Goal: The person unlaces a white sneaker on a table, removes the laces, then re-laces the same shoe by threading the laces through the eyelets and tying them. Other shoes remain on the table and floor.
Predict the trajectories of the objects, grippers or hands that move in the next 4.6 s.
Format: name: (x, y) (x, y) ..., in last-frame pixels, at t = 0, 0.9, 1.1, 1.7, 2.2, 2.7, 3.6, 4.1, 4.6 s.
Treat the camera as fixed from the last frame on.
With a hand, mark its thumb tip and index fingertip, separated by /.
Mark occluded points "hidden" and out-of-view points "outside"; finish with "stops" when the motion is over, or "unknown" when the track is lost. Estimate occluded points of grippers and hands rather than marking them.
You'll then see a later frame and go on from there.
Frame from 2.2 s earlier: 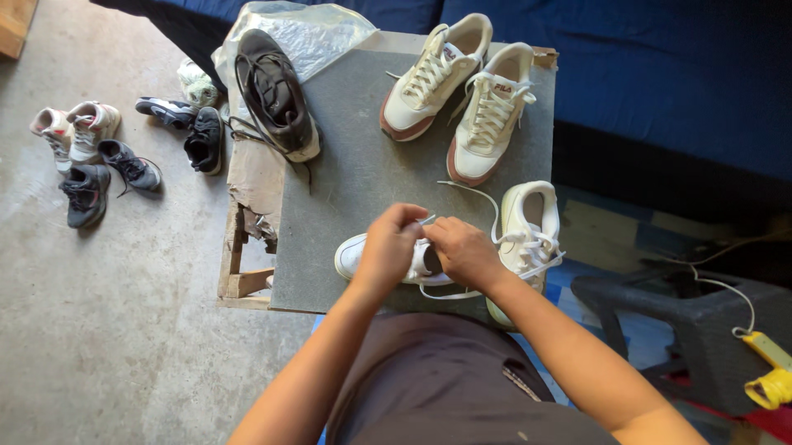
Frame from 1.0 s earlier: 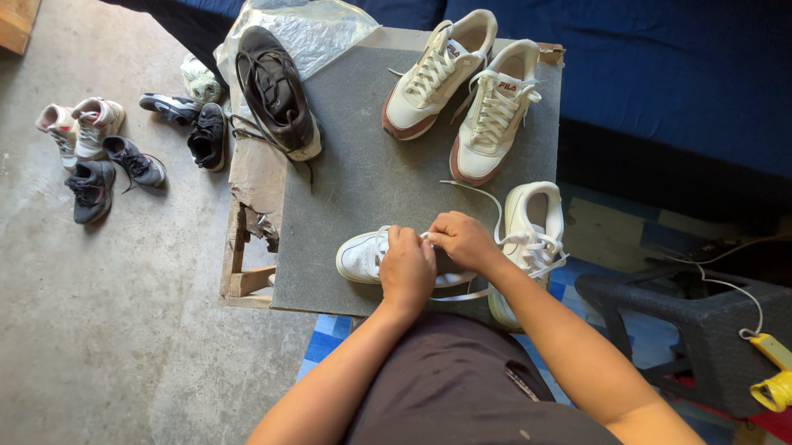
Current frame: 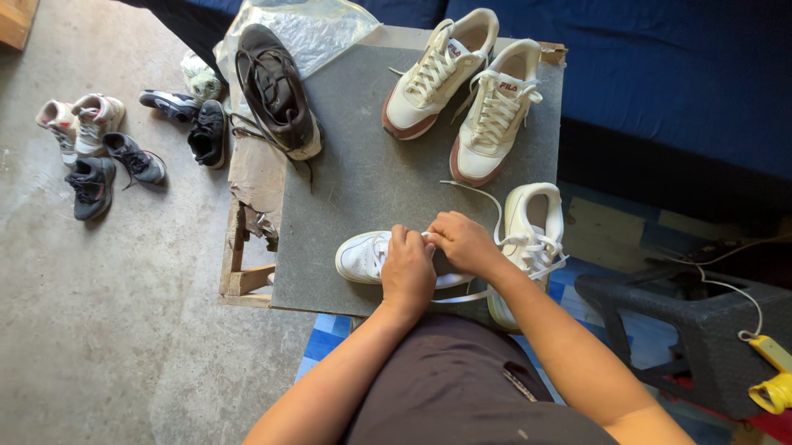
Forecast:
white sneaker: (398, 258) (400, 259) (401, 259) (400, 257) (398, 257) (399, 257) (405, 260) (421, 256) (422, 246)
left hand: (432, 246)/(422, 243) (435, 246)/(423, 244) (433, 246)/(422, 244) (428, 248)/(421, 246) (429, 256)/(419, 254) (425, 247)/(415, 245) (388, 244)/(375, 224) (400, 261)/(386, 239) (427, 220)/(421, 217)
right hand: (430, 237)/(432, 238) (431, 238)/(431, 239) (430, 237)/(431, 238) (433, 244)/(433, 239) (427, 245)/(432, 242) (434, 246)/(434, 243) (428, 222)/(432, 222) (426, 198)/(429, 201) (422, 207)/(425, 209)

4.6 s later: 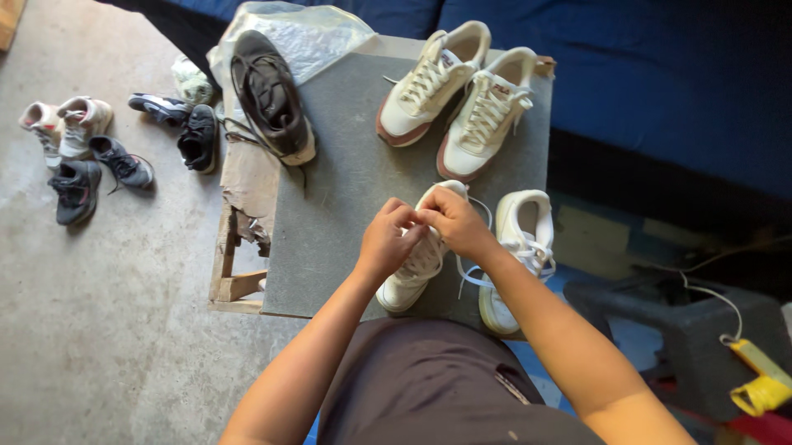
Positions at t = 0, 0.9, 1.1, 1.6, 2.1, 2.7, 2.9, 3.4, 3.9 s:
white sneaker: (420, 250) (414, 264) (414, 264) (415, 266) (411, 275) (406, 272) (407, 260) (410, 215) (409, 223)
left hand: (425, 225)/(419, 222) (208, 191)/(214, 189) (171, 190)/(183, 190) (356, 205)/(357, 197) (411, 246)/(404, 245) (418, 311)/(381, 245) (411, 308)/(382, 246) (428, 244)/(382, 201) (397, 205)/(411, 188)
right hand: (421, 212)/(423, 214) (425, 241)/(417, 236) (424, 241)/(416, 235) (416, 247)/(415, 245) (439, 272)/(418, 262) (414, 228)/(421, 227) (407, 264)/(416, 249) (419, 208)/(403, 201) (438, 207)/(415, 196)

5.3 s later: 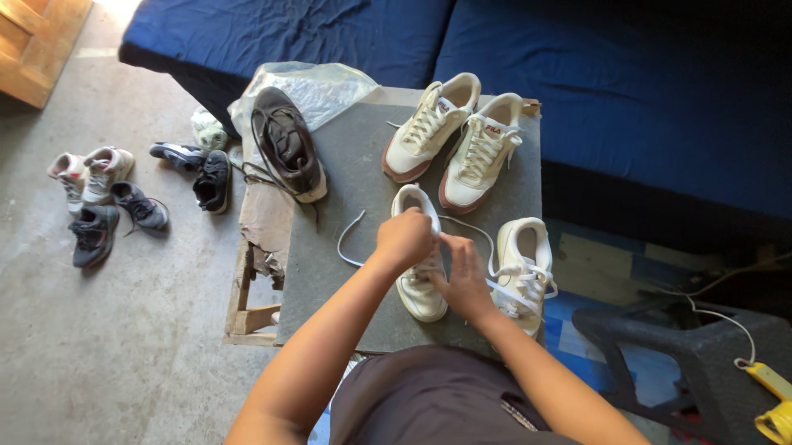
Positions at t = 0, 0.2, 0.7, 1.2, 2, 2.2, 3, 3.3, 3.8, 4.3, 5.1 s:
white sneaker: (420, 256) (419, 250) (379, 249) (342, 262) (390, 251) (391, 252) (383, 253) (390, 255) stops
left hand: (434, 239)/(424, 233) (422, 232)/(415, 228) (377, 240)/(368, 244) (352, 216)/(350, 215) (400, 228)/(403, 224) (403, 234)/(401, 227) (392, 234)/(398, 226) (388, 235)/(398, 228) (400, 234)/(400, 229) (391, 234)/(399, 230) (401, 237)/(405, 231)
right hand: (429, 275)/(443, 235) (428, 270)/(445, 246) (414, 210)/(410, 216) (371, 191)/(371, 199) (420, 227)/(429, 218) (412, 233)/(417, 230) (412, 234)/(412, 234) (419, 220)/(414, 237) (400, 232)/(404, 231) (415, 238)/(419, 236) (423, 233)/(427, 232)

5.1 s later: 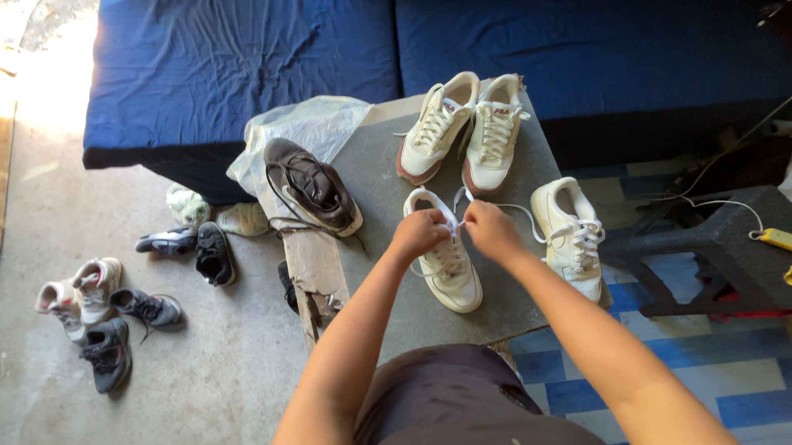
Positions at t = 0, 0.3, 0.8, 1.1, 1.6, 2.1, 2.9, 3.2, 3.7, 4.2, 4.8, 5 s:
white sneaker: (444, 252) (443, 252) (437, 257) (437, 264) (441, 261) (439, 266) (441, 267) (440, 264) (441, 264) (431, 258) (364, 162) (359, 162)
left hand: (448, 232)/(447, 226) (448, 230)/(444, 228) (430, 243)/(431, 242) (441, 237)/(440, 234) (433, 154)/(436, 161) (441, 206)/(451, 199) (438, 240)/(436, 227) (445, 242)/(432, 251) (439, 229)/(436, 227) (440, 243)/(429, 236) (372, 156)/(356, 117) (428, 197)/(418, 168)
right hand: (467, 220)/(471, 218) (450, 226)/(458, 217) (443, 233)/(449, 227) (456, 242)/(464, 240) (507, 196)/(507, 184) (441, 192)/(433, 189) (437, 221)/(434, 213) (455, 209)/(439, 202) (438, 219)/(436, 214) (444, 216)/(444, 210) (561, 235)/(563, 216) (542, 234)/(543, 228)

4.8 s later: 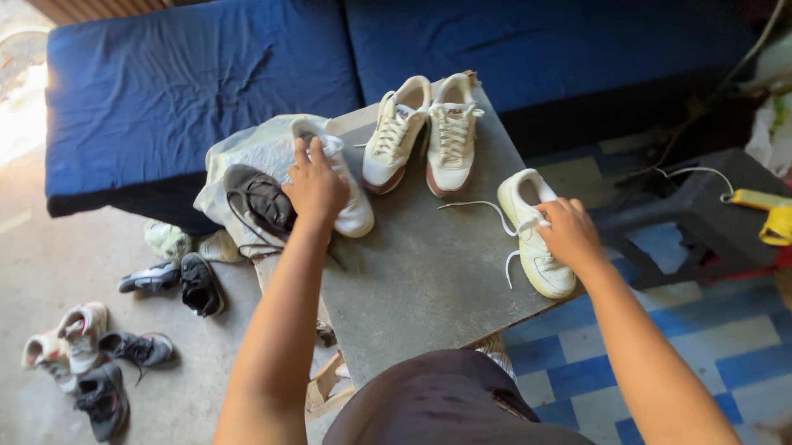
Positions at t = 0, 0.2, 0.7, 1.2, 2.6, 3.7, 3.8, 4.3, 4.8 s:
white sneaker: (537, 235) (529, 243) (436, 297) (428, 310) (426, 312) (430, 306) (430, 304) (435, 311) (445, 320)
left hand: (338, 176)/(315, 139) (397, 210)/(383, 182) (402, 269)/(408, 257) (420, 282)/(412, 277) (416, 256)/(413, 262) (409, 271)/(406, 275) (416, 274)/(413, 272) (421, 280)/(423, 272) (435, 299)/(433, 298)
right hand: (540, 228)/(539, 209) (520, 230)/(521, 224) (439, 253)/(427, 248) (420, 267)/(425, 266) (460, 262)/(451, 249) (564, 200)/(561, 211) (547, 222)/(553, 223) (424, 271)/(423, 264) (438, 287)/(435, 283)

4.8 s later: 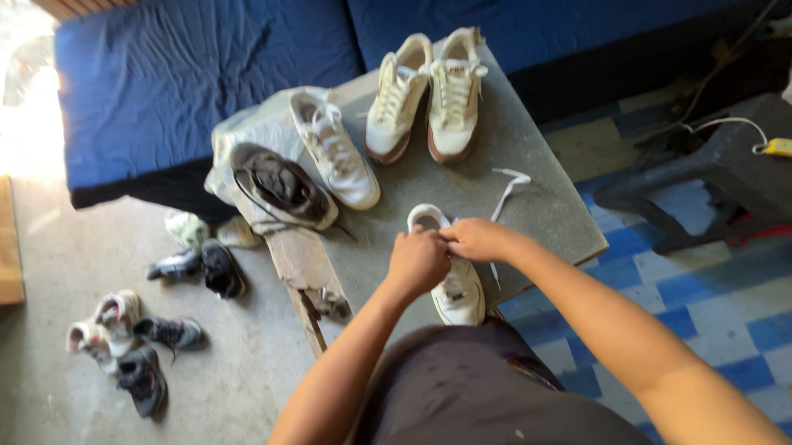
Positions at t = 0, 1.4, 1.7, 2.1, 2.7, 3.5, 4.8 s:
white sneaker: (449, 268) (432, 238) (436, 243) (436, 240) (435, 238) (431, 235) (439, 244)
left hand: (442, 258)/(441, 257) (401, 207)/(414, 194) (438, 228)/(439, 224) (372, 201)/(367, 194) (374, 200)/(369, 184) (326, 132)/(323, 128) (427, 228)/(423, 224)
right hand: (445, 248)/(442, 244) (450, 209)/(449, 214) (448, 216)/(447, 218) (453, 214)/(458, 218) (442, 218)/(441, 213) (437, 224)/(440, 216) (438, 230)/(430, 220)

